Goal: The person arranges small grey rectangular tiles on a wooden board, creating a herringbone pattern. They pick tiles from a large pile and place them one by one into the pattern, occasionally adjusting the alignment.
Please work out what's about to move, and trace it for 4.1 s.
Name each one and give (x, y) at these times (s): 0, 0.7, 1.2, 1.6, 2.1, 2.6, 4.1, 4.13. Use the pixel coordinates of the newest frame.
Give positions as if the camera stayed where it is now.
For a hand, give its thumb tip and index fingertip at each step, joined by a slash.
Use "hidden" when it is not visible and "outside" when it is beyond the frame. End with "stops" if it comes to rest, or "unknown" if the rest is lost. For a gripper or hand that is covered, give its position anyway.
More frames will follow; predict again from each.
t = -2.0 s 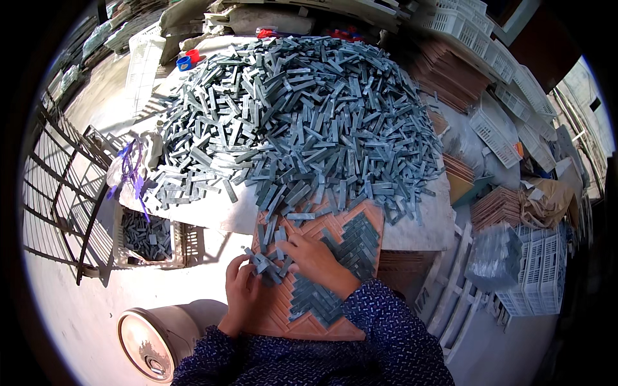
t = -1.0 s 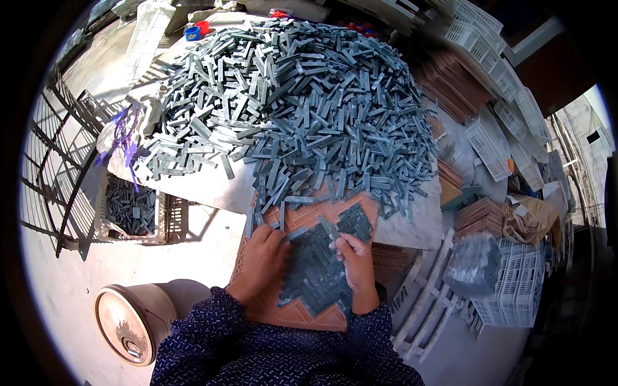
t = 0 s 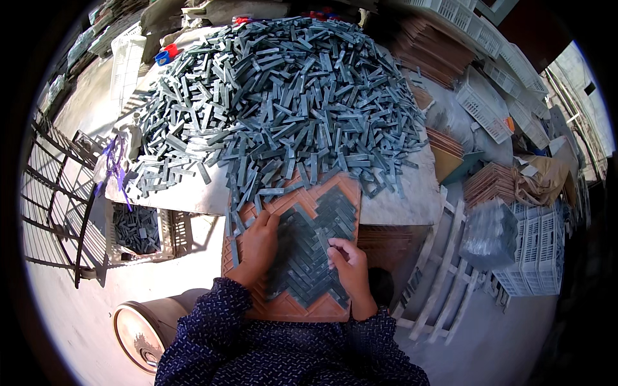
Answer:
grey rectangular tile: (323, 241) (308, 211) (310, 210) (312, 204) hidden hidden hidden hidden
left hand: (272, 226)/(275, 222) (282, 260)/(288, 236) (272, 260)/(282, 246) (277, 254)/(285, 242) (280, 243)/(285, 234) stops
right hand: (329, 248)/(327, 242) (316, 207)/(316, 202) (315, 211)/(317, 201) (314, 208)/(317, 198) (324, 174)/(334, 168) (325, 188)/(325, 181) (305, 201)/(297, 195) (305, 201)/(297, 195)

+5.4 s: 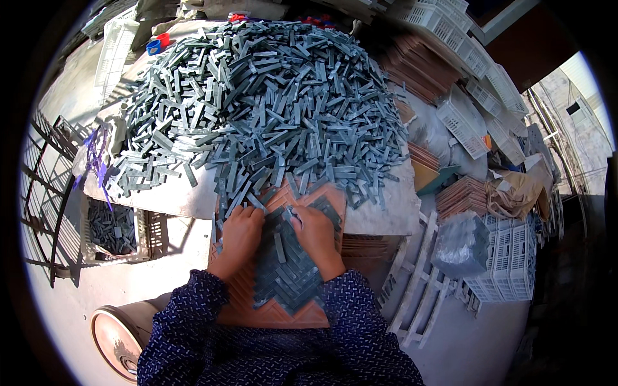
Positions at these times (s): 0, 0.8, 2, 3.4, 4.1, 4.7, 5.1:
left hand: (260, 220)/(259, 221) (259, 233)/(259, 228) (295, 254)/(296, 224) (303, 241)/(296, 213) stops
right hand: (295, 220)/(295, 209) (304, 223)/(308, 218) (319, 277)/(320, 273) (300, 188)/(306, 185) (297, 198)/(293, 188) (306, 186)/(314, 180) (307, 189)/(318, 177)

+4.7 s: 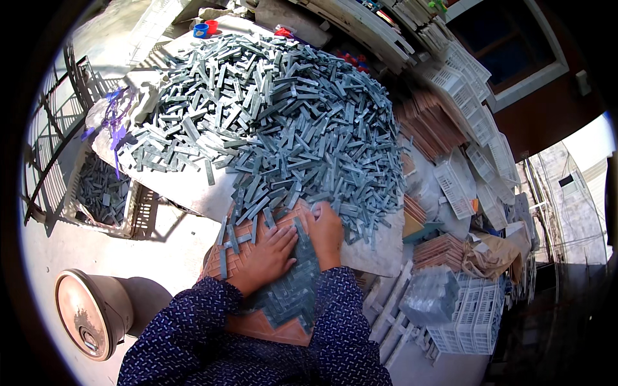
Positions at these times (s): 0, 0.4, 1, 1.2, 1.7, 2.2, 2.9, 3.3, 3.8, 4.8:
grey rectangular tile: (280, 265) (280, 265) (280, 265) (280, 265) (280, 265) (280, 265) (280, 265) (247, 273) (220, 282) (230, 300)
grey rectangular tile: (317, 209) (311, 209) (306, 224) (296, 223) (282, 226) hidden hidden hidden hidden hidden
left hand: (294, 261)/(295, 236) (296, 261)/(297, 236) (267, 276)/(271, 255) (235, 287)/(239, 270) (231, 290)/(235, 277) (264, 279)/(266, 253) (263, 268)/(263, 254) (237, 274)/(234, 267) (209, 287)/(205, 279) (211, 298)/(219, 287)
right hand: (310, 213)/(318, 210) (310, 216)/(322, 207) (316, 221)/(316, 217) (301, 220)/(302, 217) (288, 223)/(291, 212) (305, 228)/(306, 223) (307, 298)/(309, 293) (305, 304)/(312, 292) (245, 292)/(266, 260) (270, 321)/(273, 308)

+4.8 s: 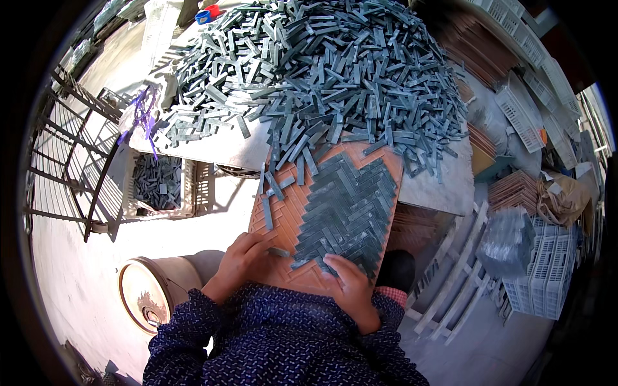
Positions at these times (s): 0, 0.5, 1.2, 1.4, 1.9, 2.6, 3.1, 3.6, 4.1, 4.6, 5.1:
grey rectangular tile: (267, 213) (267, 213) (267, 213) (266, 215) (263, 239) (264, 251) stops
grey rectangular tile: (274, 186) (274, 186) (274, 186) (274, 186) (274, 186) (274, 186) (273, 184) (277, 247) stops
grey rectangular tile: (283, 185) (283, 185) (283, 185) (283, 185) (283, 185) (283, 185) (283, 185) (283, 185) (283, 185) (278, 188) (280, 221)
grey rectangular tile: (262, 180) (262, 180) (262, 180) (262, 180) (262, 180) (262, 180) (262, 180) (262, 180) (262, 180) (260, 184) (258, 236)
left hand: (262, 254)/(269, 241) (276, 249)/(282, 239) (244, 234)/(245, 230) (244, 235)/(245, 231) (259, 251)/(260, 238) (260, 263)/(258, 254) (261, 257)/(261, 251) (259, 253)/(259, 248) (259, 229)/(258, 224) (261, 196)/(255, 192) (256, 248)/(254, 235)
right hand: (325, 273)/(328, 258) (307, 272)/(306, 259) (281, 231)/(283, 219) (279, 223)/(281, 211) (278, 233)/(273, 227) (313, 261)/(312, 255) (285, 198)/(290, 188) (289, 267)/(294, 257) (283, 263)/(290, 260) (290, 190)/(288, 182) (288, 230)/(291, 222)

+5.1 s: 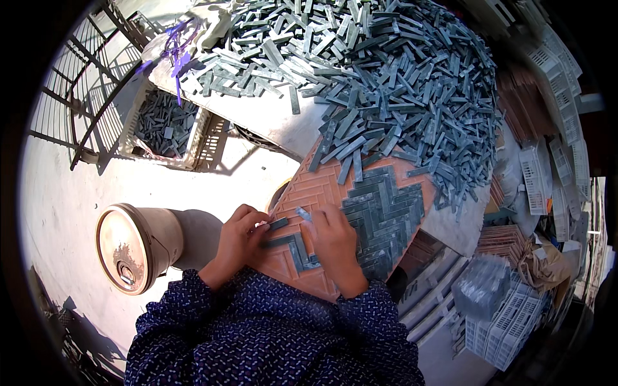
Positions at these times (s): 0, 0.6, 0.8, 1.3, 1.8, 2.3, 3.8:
grey rectangular tile: (305, 215) (307, 230) (306, 236) (309, 240) hidden hidden hidden
grey rectangular tile: (277, 225) (286, 231) (286, 231) (293, 229) hidden hidden hidden
grey rectangular tile: (345, 170) (345, 170) (345, 170) (345, 170) (343, 170) (311, 215) hidden
grey rectangular tile: (317, 159) (317, 159) (317, 159) (317, 159) (315, 161) (287, 222) (291, 222)
grey rectangular tile: (357, 166) (357, 166) (357, 166) (357, 166) (357, 166) (357, 166) (321, 214)
left hand: (267, 233)/(270, 219) (271, 241)/(277, 227) (270, 240)/(275, 229) (288, 218)/(285, 210) (307, 177)/(302, 167) (272, 232)/(274, 220) (282, 208)/(281, 204)
right hand: (309, 225)/(315, 218) (311, 235)/(309, 216) (310, 239)/(305, 218) (320, 215)/(326, 203) (336, 180)/(350, 175) (315, 218)/(316, 208) (326, 215)/(320, 191)

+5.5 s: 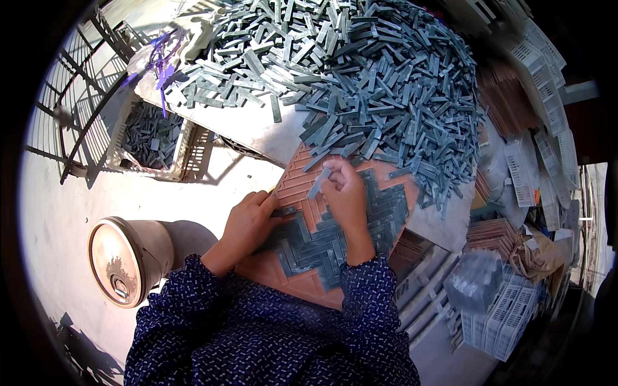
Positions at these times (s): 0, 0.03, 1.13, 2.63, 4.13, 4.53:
grey rectangular tile: (319, 183) (315, 191) (303, 225) hidden hidden hidden
left hand: (279, 218)/(274, 208) (279, 220)/(274, 210) (275, 230)/(281, 215) (290, 233)/(304, 204) (260, 211)/(264, 204) (265, 214)/(273, 201)
right hand: (319, 178)/(324, 165) (317, 185)/(320, 172) (306, 203)/(312, 197) (386, 273)/(387, 268) (371, 276)/(373, 271) (370, 275)/(372, 271)

